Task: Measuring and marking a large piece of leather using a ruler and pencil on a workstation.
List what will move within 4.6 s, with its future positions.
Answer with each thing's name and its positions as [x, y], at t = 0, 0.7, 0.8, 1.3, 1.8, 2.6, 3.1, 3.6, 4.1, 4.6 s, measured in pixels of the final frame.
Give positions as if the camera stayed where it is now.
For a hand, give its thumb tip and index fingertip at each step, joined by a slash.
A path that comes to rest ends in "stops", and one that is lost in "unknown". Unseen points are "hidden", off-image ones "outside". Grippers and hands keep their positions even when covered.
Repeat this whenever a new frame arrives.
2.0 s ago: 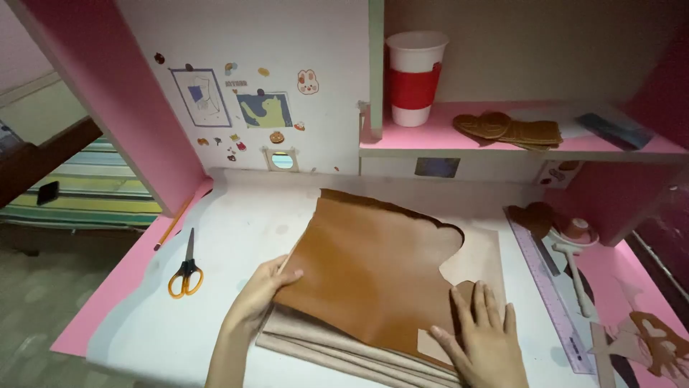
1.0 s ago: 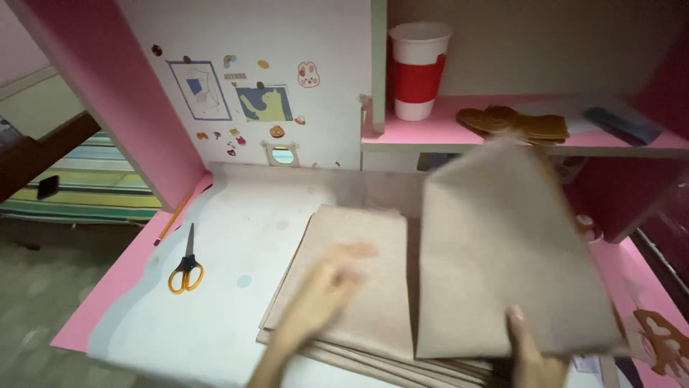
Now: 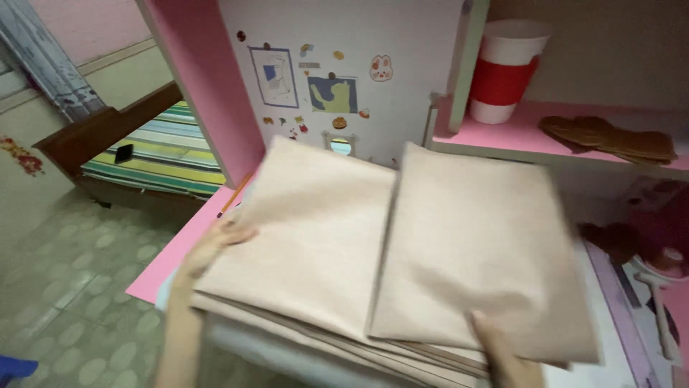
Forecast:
large brown leather sheet with beige backing: [388, 259] [268, 233] [263, 226] [236, 212] [244, 218] [325, 238] [320, 246] [324, 262] [321, 259] [329, 259]
orange-handled scissors: hidden hidden hidden [232, 250] [218, 288] [196, 347] [305, 300] [287, 310] [320, 323] [344, 316]
left hand: [258, 230]/[254, 202] [170, 224]/[185, 222] [178, 224]/[191, 222] [226, 233]/[228, 228] [261, 257]/[251, 244] [213, 358]/[201, 357] [307, 305]/[302, 277] [278, 310]/[282, 308] [317, 329]/[319, 294] [356, 317]/[337, 317]
right hand: [455, 317]/[468, 295] [320, 246]/[316, 248] [320, 234]/[314, 237] [294, 215]/[294, 218] [294, 216]/[288, 222] [466, 236]/[456, 241] [518, 289]/[517, 302] [524, 352]/[526, 370] [503, 351]/[521, 334] [555, 320]/[569, 296]

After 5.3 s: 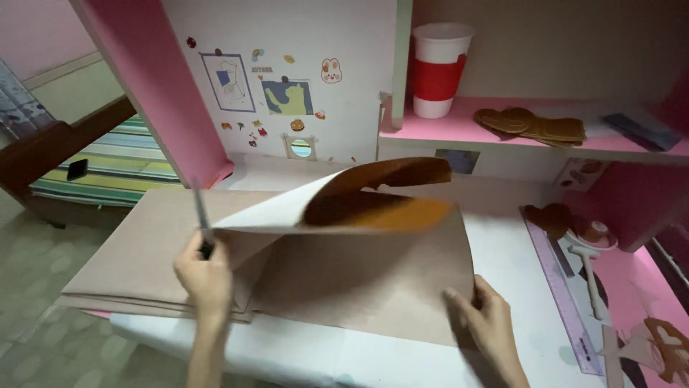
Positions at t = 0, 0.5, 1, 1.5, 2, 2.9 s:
large brown leather sheet with beige backing: [280, 253] [261, 266] [231, 270] [225, 286] [276, 274] [288, 258]
orange-handled scissors: [206, 235] [133, 259] [294, 292] hidden hidden [290, 248]
left hand: [219, 237]/[221, 250] [139, 263]/[133, 263] [295, 304]/[290, 280] [18, 192]/[16, 196] [357, 177]/[372, 165] [303, 258]/[307, 245]
right hand: [447, 292]/[458, 288] [471, 294]/[464, 279] [359, 356]/[336, 323] [462, 302]/[460, 300] [450, 261]/[465, 286] [456, 241]/[468, 231]

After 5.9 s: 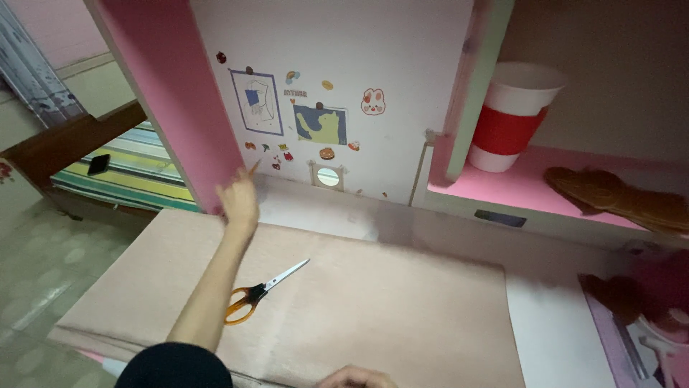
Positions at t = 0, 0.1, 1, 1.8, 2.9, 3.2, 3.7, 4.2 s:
orange pencil: [253, 169] [277, 162] outside [475, 337] outside outside outside [459, 358]
translucent pink ruler: [608, 345] [608, 345] [608, 345] [608, 345] [612, 379] [617, 379] [420, 331] [410, 351]
left hand: [241, 186]/[239, 174] [272, 171]/[273, 160] [411, 294]/[410, 265] [428, 305]/[423, 273] outside/[460, 367] outside/[461, 371] [453, 313]/[447, 315] [435, 340]/[424, 284]

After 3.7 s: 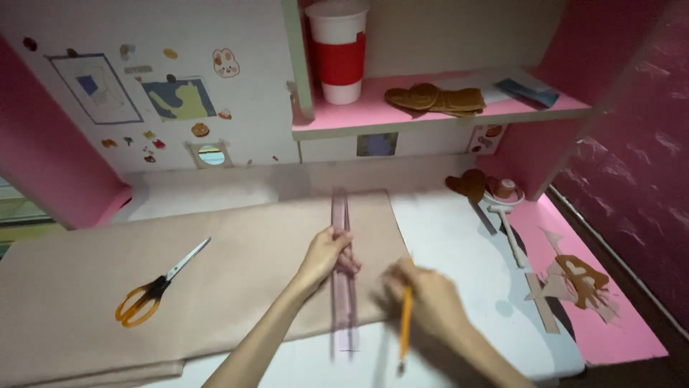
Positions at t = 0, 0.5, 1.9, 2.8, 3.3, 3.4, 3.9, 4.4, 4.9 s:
orange pencil: [406, 318] [362, 269] [437, 223] [436, 224] [436, 224] [436, 224] [440, 224] [424, 238] [415, 232]
translucent pink ruler: [343, 272] [336, 280] [346, 307] [400, 297] [397, 297] [397, 298] [391, 302] [379, 309] [375, 306]
left hand: [350, 235]/[347, 239] [336, 259]/[320, 219] [348, 307]/[340, 253] [408, 299]/[393, 246] [405, 301]/[392, 249] [405, 302]/[391, 250] [394, 309]/[383, 255] [379, 315]/[366, 261] [372, 306]/[359, 254]
right hand: [389, 285]/[393, 284] [359, 254]/[366, 248] [413, 205]/[408, 217] [408, 209]/[415, 218] [406, 208]/[415, 219] [407, 209]/[415, 220] [417, 206]/[424, 218] [399, 215]/[407, 241] [393, 241]/[414, 236]

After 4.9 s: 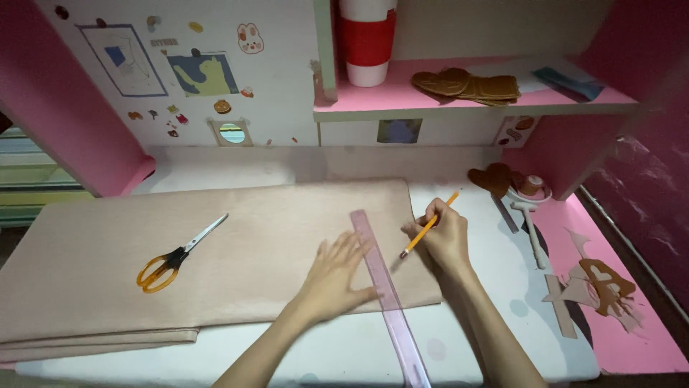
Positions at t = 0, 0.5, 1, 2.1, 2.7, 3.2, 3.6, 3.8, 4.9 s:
orange pencil: [431, 223] [388, 291] [391, 249] [421, 192] [422, 195] [416, 191] [422, 227] [438, 257] [477, 308]
translucent pink ruler: [385, 294] [353, 294] [353, 294] [356, 270] [317, 294] [285, 298] [289, 299] [296, 303] [368, 295]
left hand: [382, 293]/[372, 240] [318, 247]/[295, 212] [311, 243]/[321, 231] [343, 260]/[354, 238] [342, 252]/[338, 246] [315, 240]/[322, 223] [298, 226]/[308, 213] [302, 252]/[313, 223] [352, 277]/[360, 267]
right hand: [407, 230]/[430, 226] [375, 277]/[382, 288] [377, 236]/[385, 240] [401, 188]/[413, 184] [385, 193]/[412, 189] [387, 193]/[410, 185] [407, 239]/[418, 226] [416, 275]/[431, 254] [440, 311]/[470, 305]

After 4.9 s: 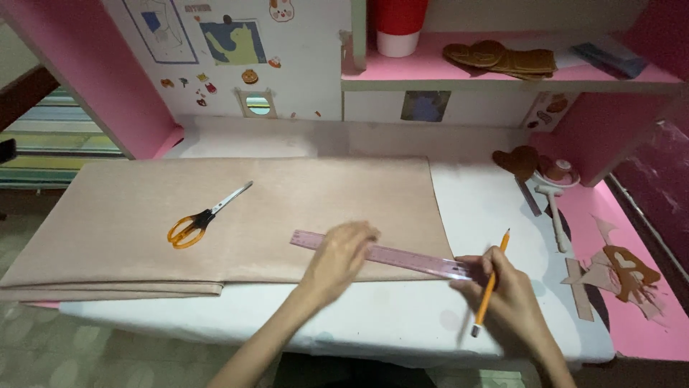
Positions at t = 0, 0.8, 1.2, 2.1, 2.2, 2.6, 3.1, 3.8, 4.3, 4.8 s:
orange pencil: [491, 283] [503, 293] [502, 290] [503, 291] [503, 290] [505, 291] [505, 291] [528, 285] [578, 297] [575, 295]
translucent pink ruler: [385, 255] [386, 272] [387, 268] stops
left hand: [368, 246]/[377, 238] [377, 282]/[390, 271] [381, 277]/[391, 265] stops
right hand: [453, 284]/[484, 280] [469, 282]/[492, 292] [471, 278]/[494, 288] [476, 277]/[495, 287] [476, 277]/[494, 287] [474, 274]/[493, 286] [475, 275]/[490, 284] [489, 269]/[508, 282] [604, 269]/[561, 258] [593, 265]/[552, 262]

